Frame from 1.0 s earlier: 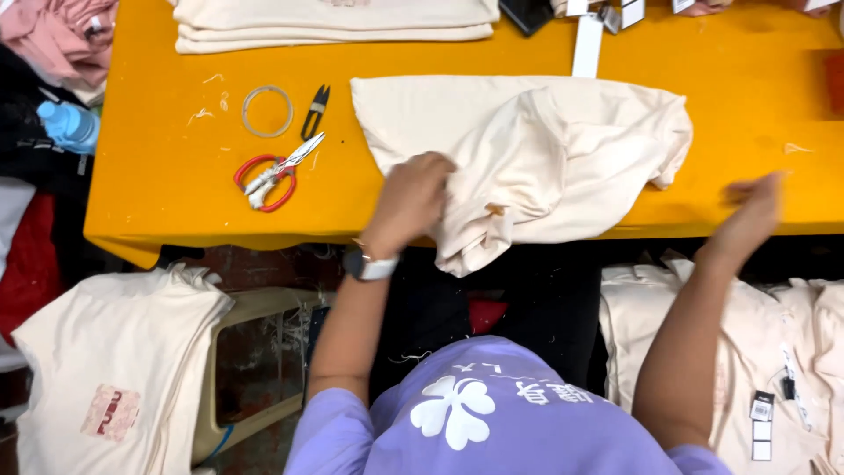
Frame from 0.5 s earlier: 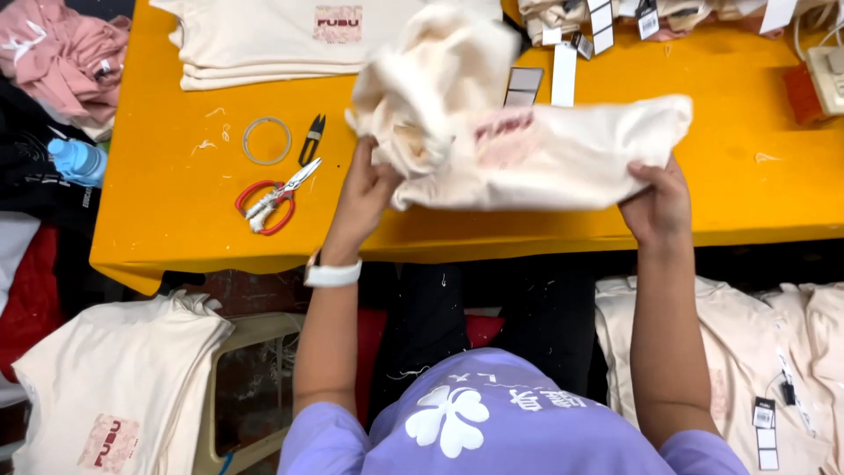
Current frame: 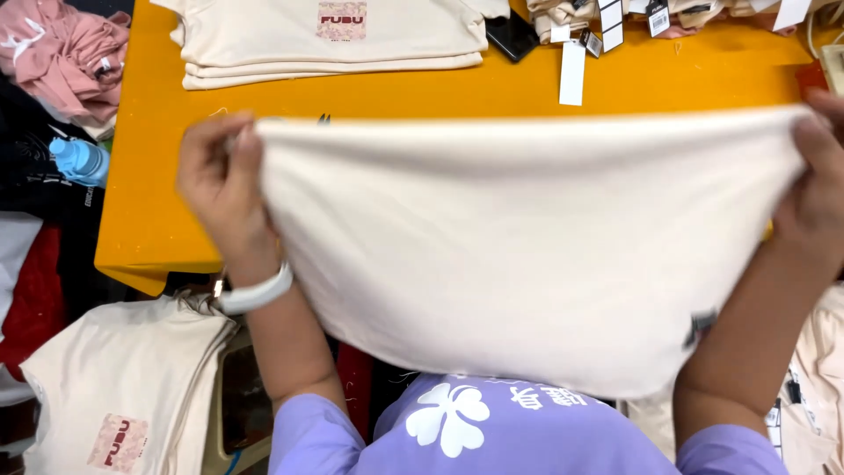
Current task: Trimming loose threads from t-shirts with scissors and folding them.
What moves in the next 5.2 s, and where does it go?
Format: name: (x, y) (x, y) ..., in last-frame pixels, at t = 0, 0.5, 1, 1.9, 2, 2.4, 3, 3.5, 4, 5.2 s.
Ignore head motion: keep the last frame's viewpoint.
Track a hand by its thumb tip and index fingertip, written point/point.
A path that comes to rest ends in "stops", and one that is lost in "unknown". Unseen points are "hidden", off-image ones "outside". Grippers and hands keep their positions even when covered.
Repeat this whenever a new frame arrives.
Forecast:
cream t-shirt with black label: (521, 244) (512, 145) (508, 144) (507, 152) (507, 151) (510, 153) (512, 153) (510, 163) (515, 177) (516, 171)
left hand: (251, 133)/(231, 113) (412, 233)/(416, 214) (430, 216)/(414, 199) (390, 214)/(401, 197) (423, 219)/(426, 198) (464, 199)/(442, 166) (464, 209)/(446, 176) (325, 199)/(315, 197) (330, 239)/(325, 239) (273, 196)/(286, 182)
right hand: (813, 109)/(818, 74) (471, 231)/(471, 220) (472, 197)/(472, 197) (586, 122)/(585, 130) (599, 128)/(602, 128) (491, 180)/(482, 149) (498, 196)/(492, 185) (653, 186)/(683, 176) (660, 227)/(680, 215) (755, 206)/(739, 182)

